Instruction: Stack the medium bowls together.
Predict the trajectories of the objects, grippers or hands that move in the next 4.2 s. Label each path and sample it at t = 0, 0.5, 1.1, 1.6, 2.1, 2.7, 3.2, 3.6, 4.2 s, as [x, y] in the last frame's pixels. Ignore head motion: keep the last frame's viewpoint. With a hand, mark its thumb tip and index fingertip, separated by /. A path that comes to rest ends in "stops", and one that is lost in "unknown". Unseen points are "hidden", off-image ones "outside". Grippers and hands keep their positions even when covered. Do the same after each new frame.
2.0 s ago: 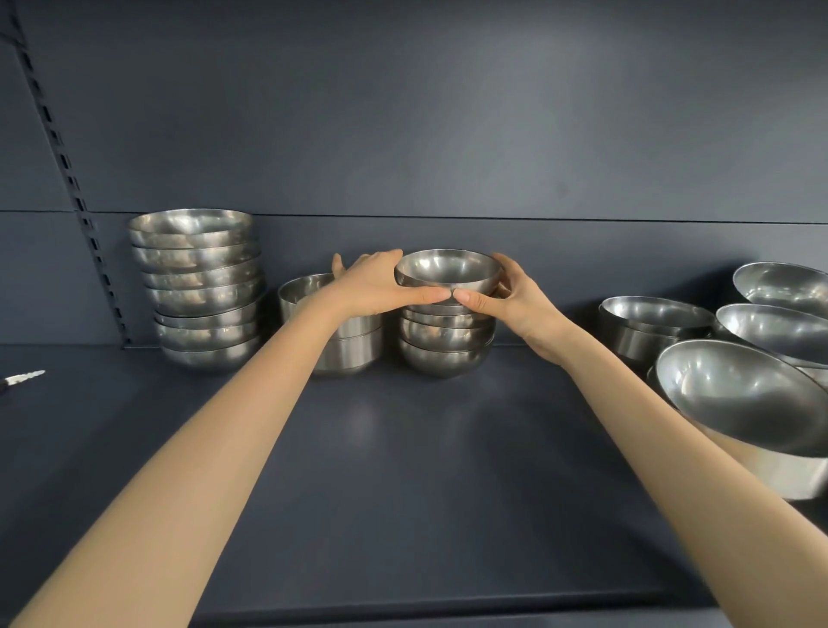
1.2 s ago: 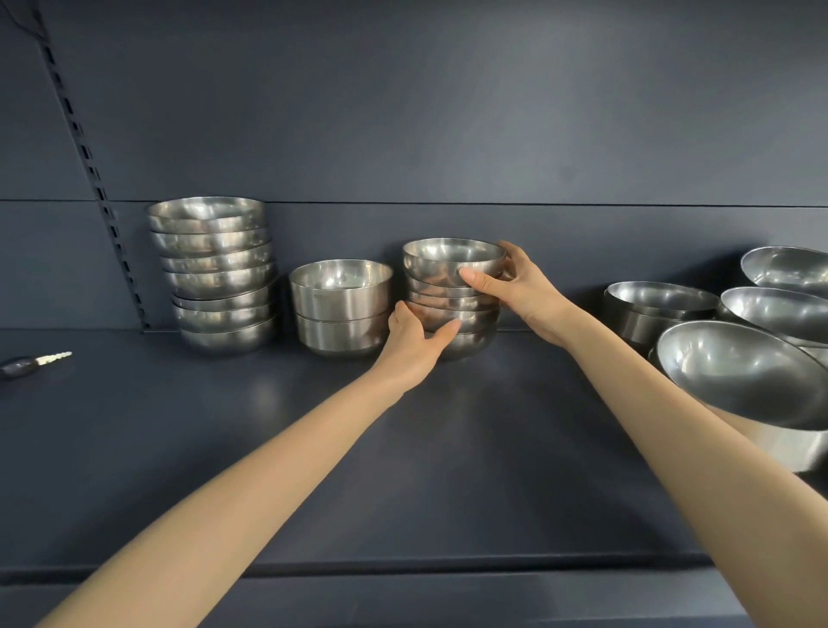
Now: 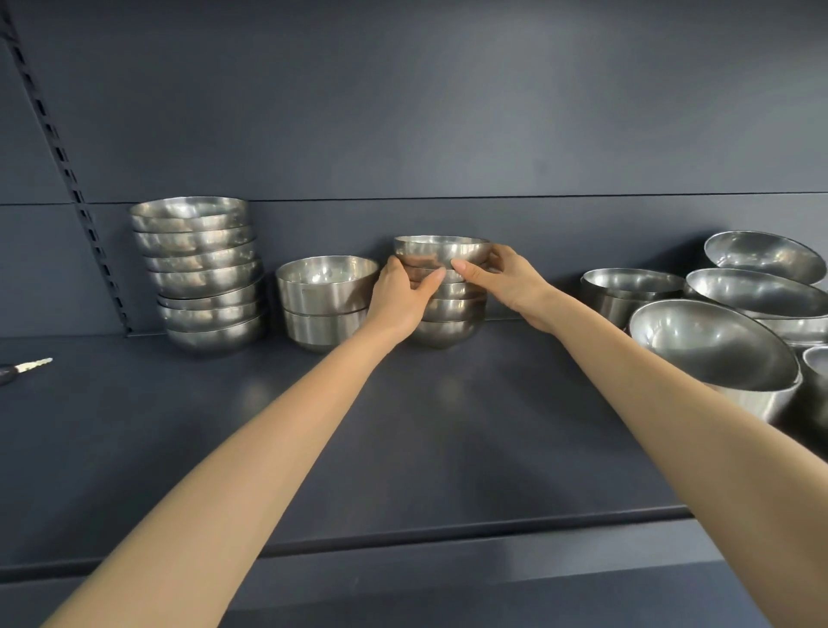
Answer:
small rounded steel bowl: [713, 344] [713, 344] [713, 344] [713, 344] [678, 349] [594, 331] [590, 315] [578, 306] [515, 240]
straight-sided steel bowl: [748, 400] [748, 400] [748, 400] [748, 400] [666, 397] [577, 375] [573, 359] stops
left hand: [441, 270]/[417, 270] [422, 296]/[393, 254] [501, 364]/[467, 288] [629, 341]/[597, 310] [594, 339]/[582, 324] [525, 336]/[538, 331] [516, 302]/[543, 306] [547, 309]/[541, 303] [504, 242]/[487, 224]
right hand: [445, 264]/[467, 257] [486, 309]/[513, 261] [588, 365]/[614, 286] [691, 396]/[770, 309] [661, 379]/[716, 298] [600, 374]/[598, 322] [606, 357]/[595, 309] [612, 320]/[600, 279] [542, 244]/[544, 216]

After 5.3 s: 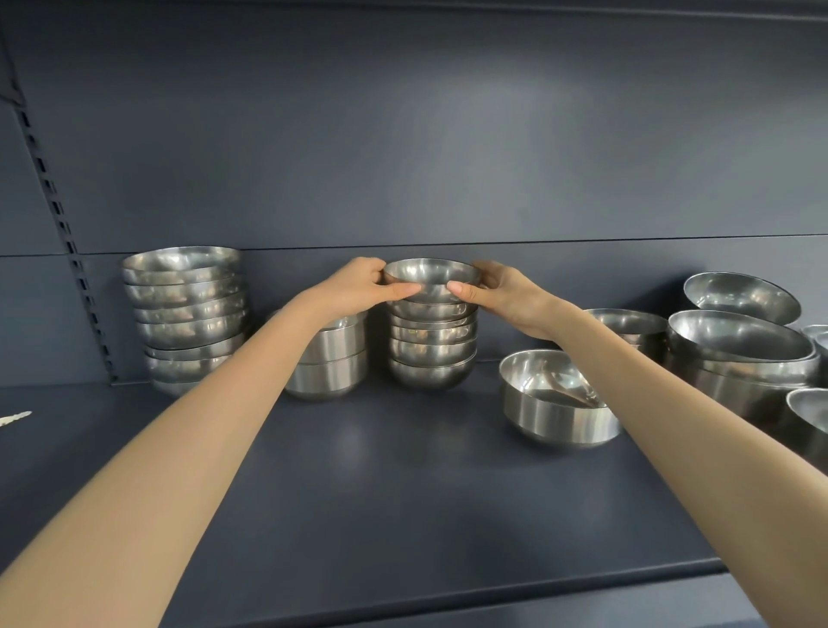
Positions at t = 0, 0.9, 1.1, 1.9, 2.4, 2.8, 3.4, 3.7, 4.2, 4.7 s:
straight-sided steel bowl: [559, 399] [559, 399] [559, 399] [564, 394] [478, 374] [368, 363] [288, 317] [294, 278] [308, 287] [322, 297]
left hand: [420, 288]/[399, 293] [462, 330]/[413, 269] [532, 392]/[474, 311] [576, 421]/[532, 380] [482, 404]/[453, 361] [347, 394]/[333, 339] [239, 341]/[230, 286] [250, 298]/[245, 252] [274, 290]/[267, 260] [294, 302]/[286, 284]
right hand: [447, 289]/[453, 275] [505, 321]/[522, 288] [544, 341]/[556, 308] [594, 430]/[600, 349] [507, 389]/[532, 312] [365, 403]/[417, 305] [240, 350]/[346, 280] [270, 300]/[347, 247] [263, 299]/[333, 265] [289, 310]/[359, 277]

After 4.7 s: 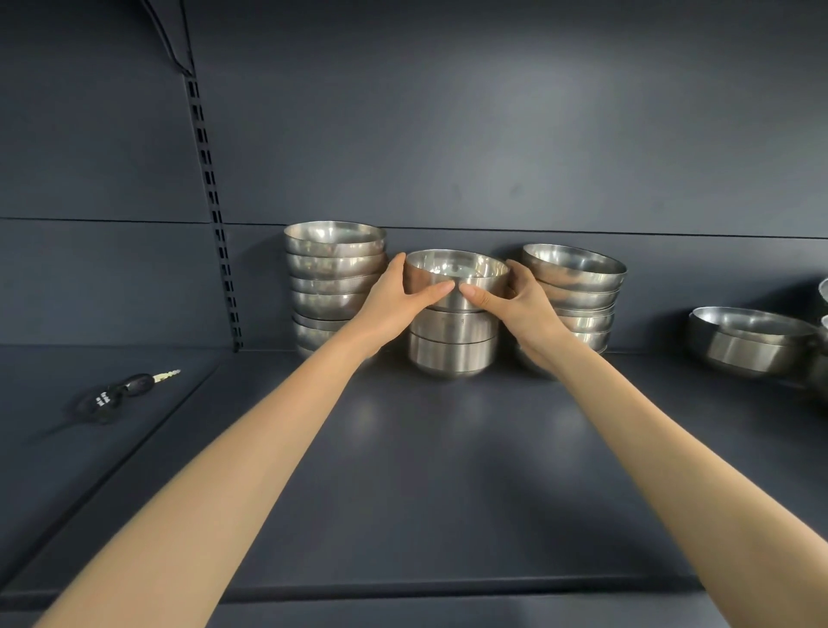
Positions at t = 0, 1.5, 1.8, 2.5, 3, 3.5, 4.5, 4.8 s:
straight-sided steel bowl: outside outside outside outside outside outside [804, 384] [619, 334]
left hand: [463, 281]/[421, 263] [459, 426]/[426, 346] [585, 416]/[544, 329] outside outside outside outside/[684, 311] [612, 372]/[564, 294]
right hand: [457, 288]/[495, 260] [618, 437]/[654, 363] [771, 451]/[815, 378] outside outside outside outside/[811, 339] [641, 369]/[653, 293]

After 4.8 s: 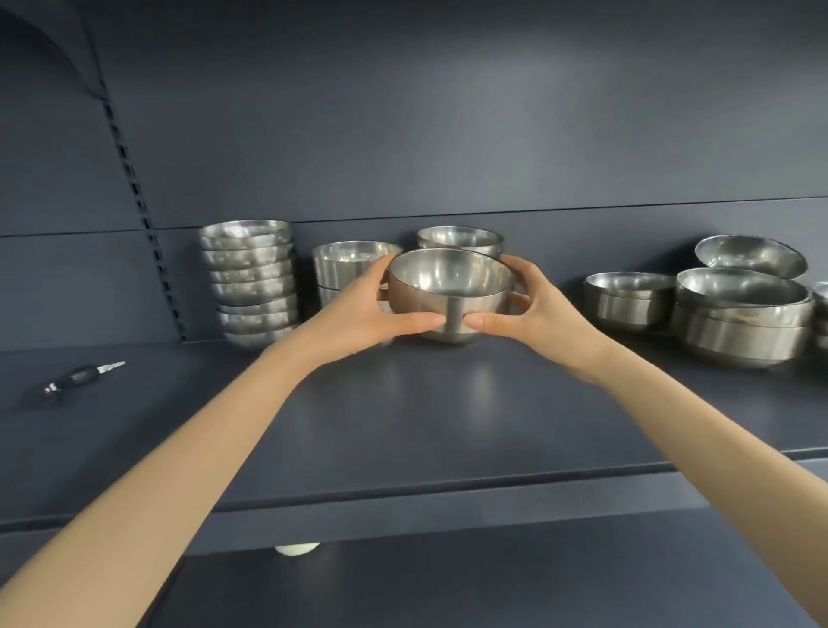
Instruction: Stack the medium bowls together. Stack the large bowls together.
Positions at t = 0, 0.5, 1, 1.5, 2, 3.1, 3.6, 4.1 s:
straight-sided steel bowl: [452, 293] [363, 245] [357, 215] [355, 234] stops
left hand: [441, 323]/[417, 264] [345, 263]/[322, 210] [347, 224]/[329, 197] [350, 239]/[325, 222] [351, 242]/[329, 223] [305, 295]/[285, 248] [314, 334]/[314, 278] [469, 336]/[458, 276]
right hand: [468, 319]/[493, 258] [366, 270]/[404, 216] [362, 232]/[384, 191] [363, 244]/[374, 208] [361, 247]/[371, 214] [376, 287]/[404, 230] [458, 336]/[490, 283] [583, 358]/[615, 309]

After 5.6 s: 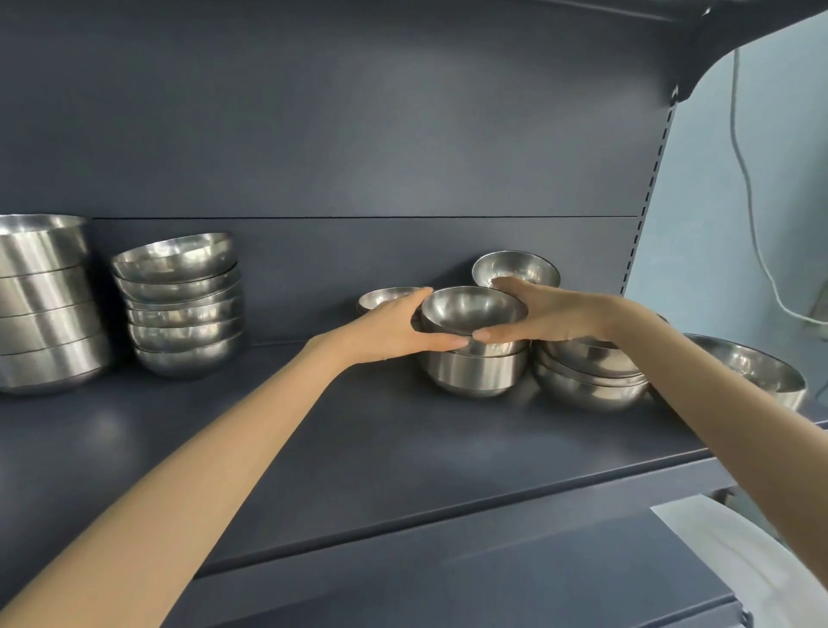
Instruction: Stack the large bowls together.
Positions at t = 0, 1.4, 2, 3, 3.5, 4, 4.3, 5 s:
rounded steel bowl: [474, 315] [445, 277] [328, 283] [311, 311] [310, 310] [308, 308] stops
left hand: [471, 343]/[442, 297] [395, 276]/[409, 242] [290, 280]/[301, 255] [277, 299]/[280, 305] [275, 301]/[280, 307] [273, 296]/[284, 297] stops
right hand: [472, 334]/[487, 282] [489, 273]/[481, 244] [374, 281]/[364, 256] [403, 273]/[410, 273] [443, 305]/[442, 304] [440, 284]/[430, 286] [431, 288]/[414, 281] [419, 294]/[414, 290]

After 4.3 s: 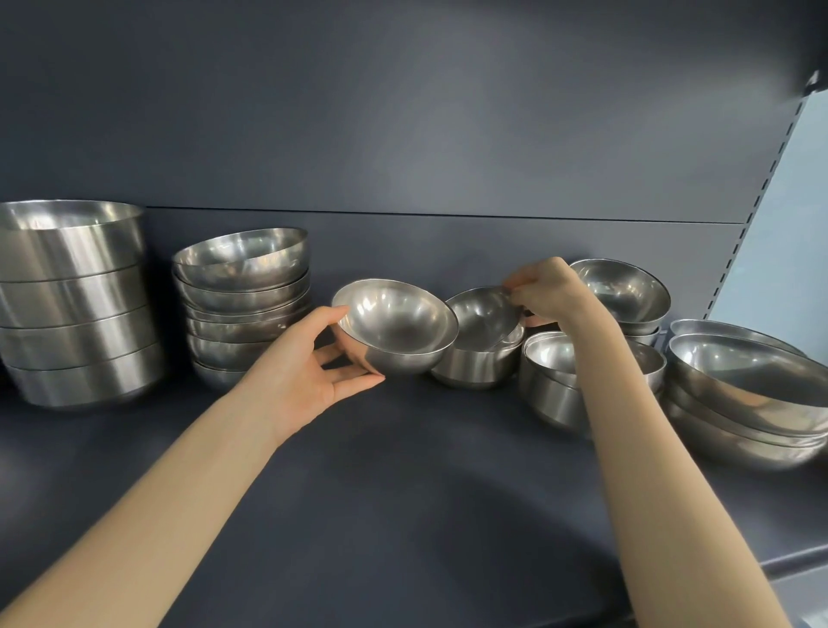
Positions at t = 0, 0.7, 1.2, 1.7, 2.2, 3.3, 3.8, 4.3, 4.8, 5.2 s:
rounded steel bowl: [393, 325] [390, 322] [393, 320] [391, 314] [393, 311] [390, 309] [295, 199] [123, 125] [35, 156] [25, 178]
small rounded steel bowl: [483, 319] [480, 316] [478, 311] [490, 275] [492, 248] [459, 251] [408, 145] [324, 149] [216, 212] [213, 237]
left hand: [355, 309]/[364, 309] [354, 308]/[363, 307] [354, 306]/[364, 307] [354, 296]/[361, 299] [354, 295]/[361, 294] [358, 287]/[367, 276] [232, 178]/[261, 183] [13, 94]/[87, 116] outside outside
right hand: [518, 300]/[497, 291] [508, 308]/[498, 301] [505, 287]/[489, 272] [541, 256]/[526, 243] [544, 245]/[533, 236] [496, 242]/[494, 233] [454, 161]/[454, 149] [392, 171]/[392, 158] [302, 202]/[303, 193] [290, 220]/[302, 212]

